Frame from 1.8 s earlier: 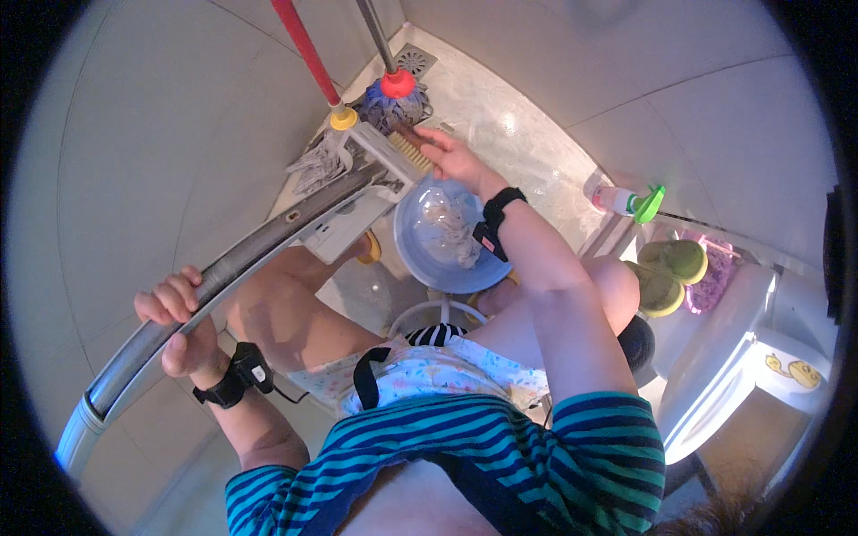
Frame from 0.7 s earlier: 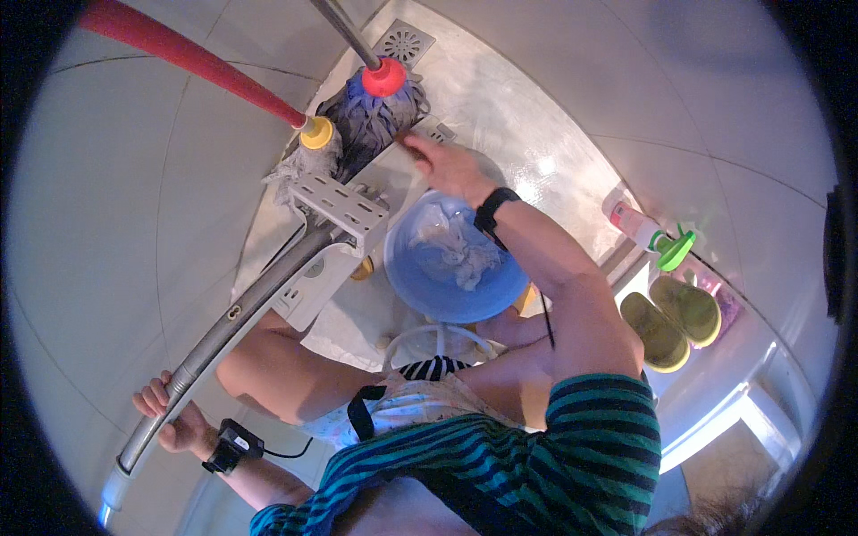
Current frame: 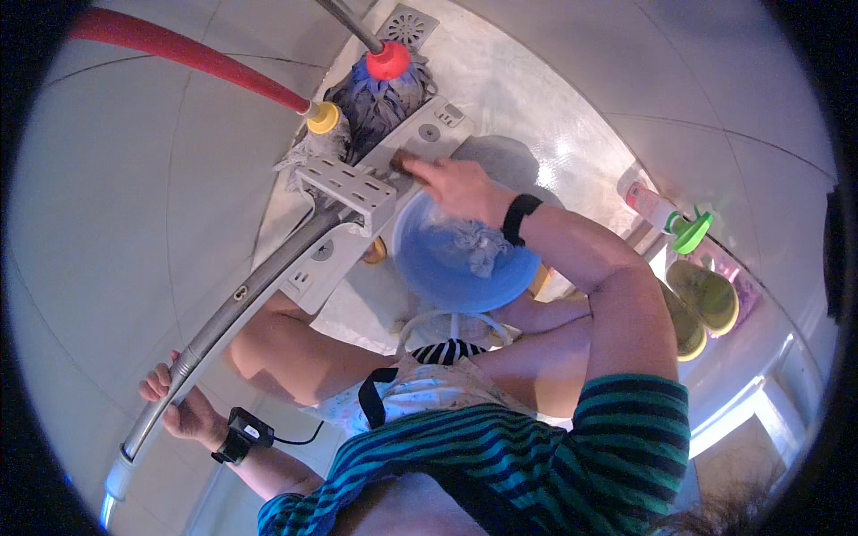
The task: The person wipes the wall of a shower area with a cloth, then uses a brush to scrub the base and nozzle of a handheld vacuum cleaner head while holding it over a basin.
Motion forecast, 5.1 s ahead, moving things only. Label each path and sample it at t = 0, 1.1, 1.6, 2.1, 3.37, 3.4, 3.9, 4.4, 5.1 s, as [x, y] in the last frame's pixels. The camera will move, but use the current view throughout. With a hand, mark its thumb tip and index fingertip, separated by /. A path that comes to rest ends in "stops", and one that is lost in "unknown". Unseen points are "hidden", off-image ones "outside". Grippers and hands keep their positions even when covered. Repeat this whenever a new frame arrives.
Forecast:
white flat mop with metal handle: [308, 236] [293, 288] [283, 334] [278, 331] [332, 334] [339, 322] [376, 392] stops
wooden scrub brush: [401, 162] [396, 216] [360, 223] [383, 181] [477, 201] [485, 197] [563, 174] [511, 213] [515, 221]
left hand: [168, 408]/[156, 398] [164, 378]/[148, 379] [145, 356]/[135, 352] [202, 292]/[191, 279] [184, 326]/[134, 317] [197, 316]/[146, 306] [245, 473]/[201, 452] [291, 449]/[265, 439] [285, 485]/[310, 474]
right hand: [434, 182]/[414, 160] [396, 222]/[396, 193] [380, 239]/[367, 215] [383, 193]/[373, 174] [477, 208]/[485, 188] [485, 203]/[494, 183] [560, 176]/[573, 164] [528, 222]/[525, 196] [536, 220]/[520, 204]

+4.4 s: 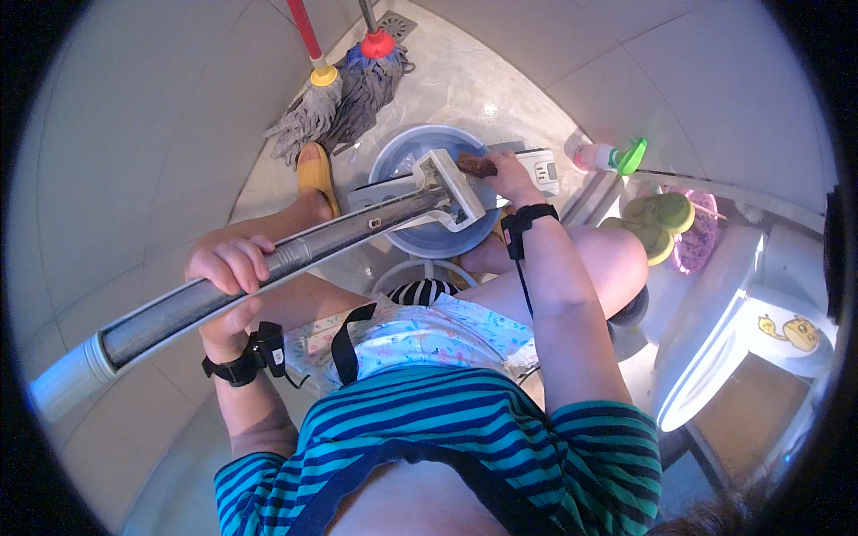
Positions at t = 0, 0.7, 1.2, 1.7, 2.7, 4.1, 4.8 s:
white flat mop with metal handle: [375, 221] [374, 219] [374, 199] [372, 213] [415, 172] [360, 17] outside
wooden scrub brush: [473, 166] [478, 174] [499, 102] stops
white cloth: [442, 184] [442, 184] [442, 184] [442, 184] [442, 184] [410, 203] [438, 137]
left hand: [257, 303]/[228, 288] [237, 349]/[272, 358] [238, 298]/[241, 314] [176, 303]/[159, 296] outside unknown
right hand: [488, 175]/[484, 154] [495, 174]/[480, 162] [495, 130]/[499, 121] [446, 169]/[458, 150] outside [427, 204]/[413, 195] [433, 147]/[430, 129]

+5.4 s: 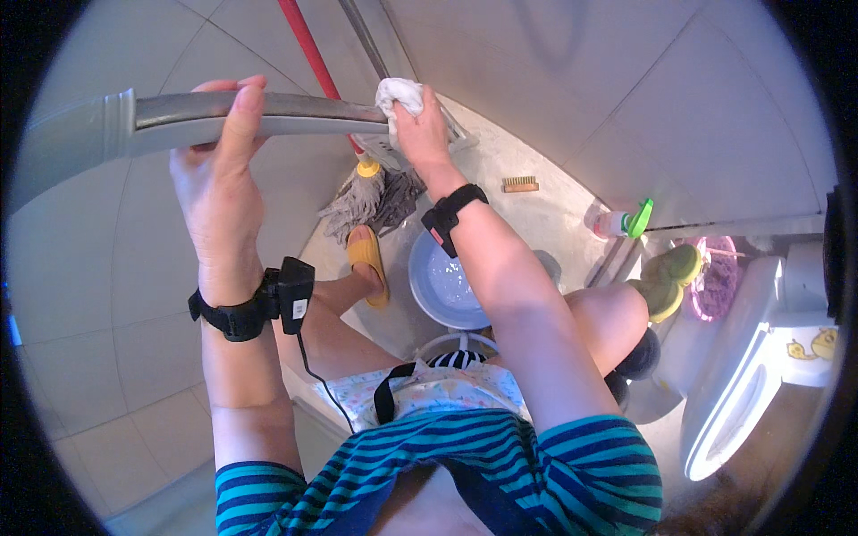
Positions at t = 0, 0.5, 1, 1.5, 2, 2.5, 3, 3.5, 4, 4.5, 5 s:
white flat mop with metal handle: [328, 117] [382, 148] [363, 187] [349, 210] [336, 230] [341, 223] [339, 208] [338, 206] [338, 215] [365, 209] [351, 178]
white cloth: [397, 98] [448, 242] [463, 265] [427, 166] [467, 175] [471, 172] [455, 267] [445, 236] [425, 196] [462, 260] [430, 211]
left hand: [249, 82]/[242, 79] [166, 157]/[172, 126] [120, 245]/[122, 212] [141, 294]/[129, 278] [149, 300]/[138, 287] [160, 287]/[149, 277] [140, 268]/[129, 262] [139, 255]/[123, 260] [136, 251]/[121, 259] [147, 256]/[129, 260] [194, 219]/[172, 200]
right hand: [391, 100]/[408, 84] [457, 257]/[459, 240] [473, 271]/[469, 261] [425, 186]/[425, 165] [469, 179]/[463, 171] [476, 185]/[470, 179] [467, 276]/[457, 267] [450, 241]/[440, 223] [437, 206]/[435, 190] [471, 281]/[458, 276] [436, 213]/[429, 197]

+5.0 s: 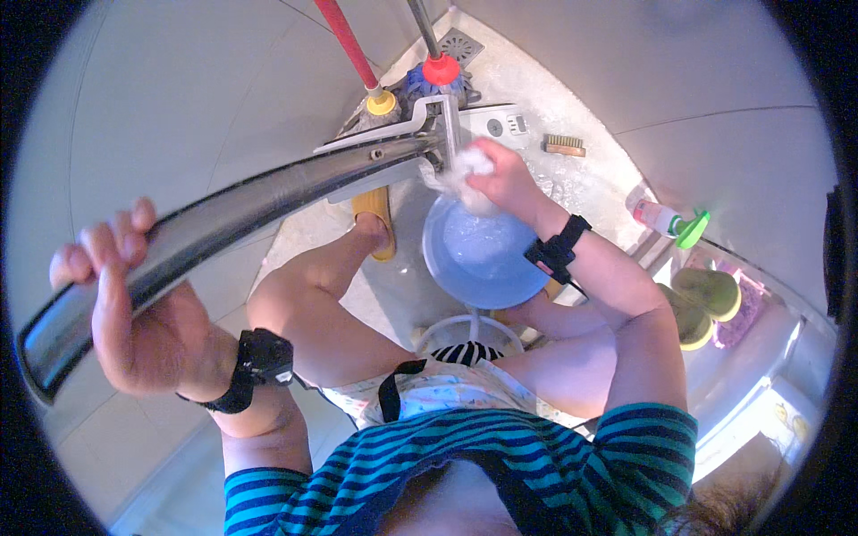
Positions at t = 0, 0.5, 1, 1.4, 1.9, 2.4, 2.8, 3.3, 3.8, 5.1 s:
white flat mop with metal handle: [362, 161] [336, 249] [366, 284] [371, 318] [323, 338] [292, 481] [387, 434] [408, 295] [376, 289] [423, 228]
white cloth: [464, 174] [459, 115] [468, 204] [471, 187] [520, 225] [484, 133] [444, 123] [467, 123] [359, 202] [427, 160]
left hand: [110, 286]/[76, 264] [111, 315]/[77, 299] [147, 260]/[115, 256] [244, 265]/[220, 298] [212, 254]/[188, 296] [171, 443]/[86, 435] [282, 524]/[197, 518] [207, 455]/[192, 410] [241, 459]/[197, 429] [230, 477]/[203, 462]
right hand: [470, 175]/[463, 153] [455, 128]/[463, 110] [460, 230]/[451, 218] [478, 197]/[468, 181] [526, 229]/[524, 211] [485, 143]/[484, 114] [456, 129]/[446, 107] [478, 124]/[471, 112] [362, 211]/[357, 177] [440, 162]/[445, 149]

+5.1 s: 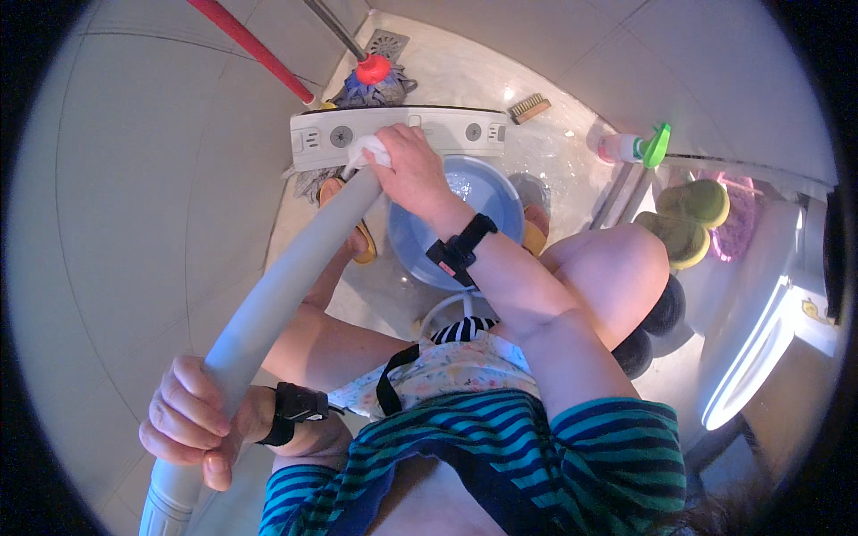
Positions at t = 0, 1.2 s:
white cloth: [367, 151] [432, 141]
left hand: [214, 460]/[195, 454] [221, 488]/[199, 483]
right hand: [379, 150]/[381, 137] [438, 137]/[431, 121]

